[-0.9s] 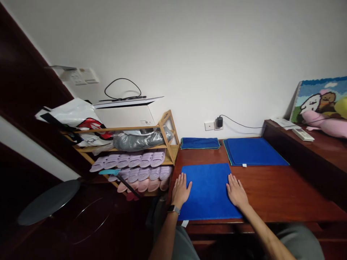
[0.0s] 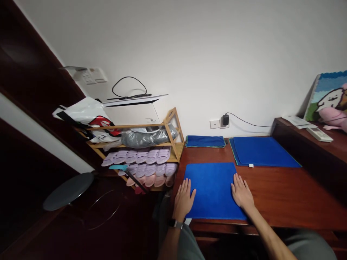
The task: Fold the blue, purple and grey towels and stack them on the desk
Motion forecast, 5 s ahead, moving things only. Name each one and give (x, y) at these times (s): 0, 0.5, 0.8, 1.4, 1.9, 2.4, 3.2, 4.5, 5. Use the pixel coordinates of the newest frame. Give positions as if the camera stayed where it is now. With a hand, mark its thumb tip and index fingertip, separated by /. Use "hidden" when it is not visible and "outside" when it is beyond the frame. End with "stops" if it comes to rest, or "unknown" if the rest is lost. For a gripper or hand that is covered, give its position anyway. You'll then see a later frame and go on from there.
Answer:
left hand: (196, 189)/(192, 178) (199, 189)/(196, 179) (236, 193)/(232, 181) (188, 202)/(185, 189) (201, 198)/(200, 184) (206, 196)/(203, 184) (194, 193)/(191, 182) (199, 183)/(197, 173) (211, 179)/(209, 171)
right hand: (232, 185)/(234, 176) (233, 188)/(234, 179) (235, 194)/(234, 183) (234, 194)/(237, 183) (234, 200)/(237, 188) (235, 200)/(237, 189) (232, 188)/(234, 179) (230, 179)/(231, 172) (230, 179)/(232, 172)

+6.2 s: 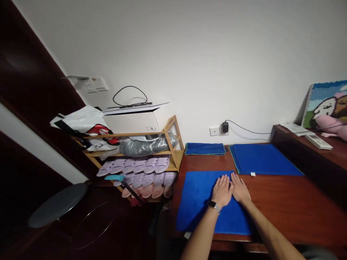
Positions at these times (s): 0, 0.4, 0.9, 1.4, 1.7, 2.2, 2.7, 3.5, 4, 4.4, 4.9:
left hand: (231, 186)/(228, 177) (194, 183)/(191, 175) (192, 184)/(189, 175) (229, 180)/(226, 171) (212, 180)/(210, 172) (191, 181)/(190, 173) (227, 195)/(224, 182) (187, 201)/(185, 189) (232, 206)/(228, 191) (190, 209)/(187, 196) (190, 207)/(187, 194)
right hand: (231, 183)/(231, 175) (231, 182)/(232, 175) (229, 179)/(231, 172) (230, 181)/(230, 172) (229, 179)/(231, 172) (231, 182)/(233, 174) (234, 194)/(235, 184) (236, 199)/(236, 188) (237, 204)/(237, 192) (236, 202)/(237, 191) (237, 210)/(238, 197)

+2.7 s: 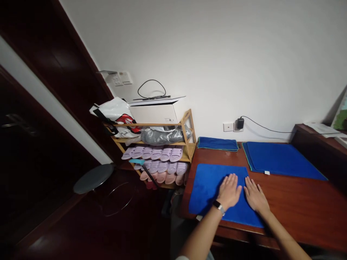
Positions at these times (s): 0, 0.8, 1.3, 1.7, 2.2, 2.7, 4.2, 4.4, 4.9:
left hand: (238, 187)/(236, 176) (198, 188)/(197, 178) (242, 198)/(239, 184) (201, 195)/(198, 184) (202, 194)/(199, 182) (240, 202)/(236, 187) (207, 184)/(203, 174) (205, 183)/(201, 175) (211, 182)/(207, 173)
right hand: (245, 188)/(246, 179) (246, 193)/(247, 183) (247, 197)/(248, 187) (246, 195)/(248, 185) (247, 202)/(248, 191) (247, 203)/(248, 192) (247, 204)/(248, 193) (246, 193)/(247, 184) (242, 182)/(243, 174)

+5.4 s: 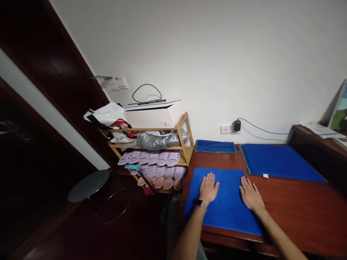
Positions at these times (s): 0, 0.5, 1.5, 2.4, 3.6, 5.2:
blue towel with white tag: (223, 199) (223, 199) (223, 199) (223, 199) (223, 199) (288, 228)
left hand: (218, 183)/(214, 175) (201, 180)/(197, 173) (228, 181)/(225, 172) (199, 177)/(197, 169) (196, 189)/(196, 181) (231, 181)/(229, 180)
right hand: (240, 187)/(242, 178) (239, 182)/(240, 174) (238, 181)/(239, 173) (239, 191)/(240, 182) (243, 196)/(241, 186) outside

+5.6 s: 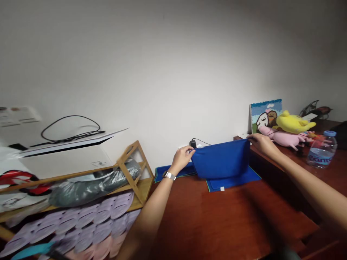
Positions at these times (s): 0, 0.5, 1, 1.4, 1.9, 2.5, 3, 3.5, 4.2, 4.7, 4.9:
blue towel with white tag: (222, 160) (228, 170) stops
blue towel with green trim: (172, 172) (172, 172) (172, 172) (174, 173) (172, 188) (172, 235) (165, 249) outside (195, 216) (199, 206) (202, 215)
left hand: (194, 150)/(194, 150) (216, 185)/(217, 186) (208, 201)/(210, 194) (191, 204)/(194, 202) (182, 203)/(187, 206) outside outside outside (109, 184)/(105, 185) (118, 241)/(112, 249) outside
right hand: (249, 139)/(246, 139) (256, 174)/(253, 174) (256, 181)/(254, 182) (197, 178)/(195, 174) (184, 201)/(185, 204) outside outside (251, 201)/(250, 186) (255, 150)/(252, 147) (269, 193)/(266, 190) (267, 225)/(263, 220)

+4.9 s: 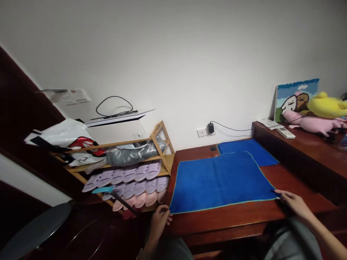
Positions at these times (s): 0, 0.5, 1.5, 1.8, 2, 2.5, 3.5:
blue towel with green trim: (219, 181) (221, 192) (219, 195) stops
left hand: (173, 207)/(168, 209) (165, 228)/(166, 228) (186, 180)/(185, 173) (186, 175)/(185, 169) (189, 172)/(188, 166) (183, 173)/(180, 167) (182, 174)/(180, 168)
right hand: (279, 194)/(275, 191) (292, 210)/(289, 208) (258, 192)/(256, 183) (247, 168)/(246, 164) (242, 163)/(241, 158) (244, 163)/(244, 157) (244, 164)/(244, 158)

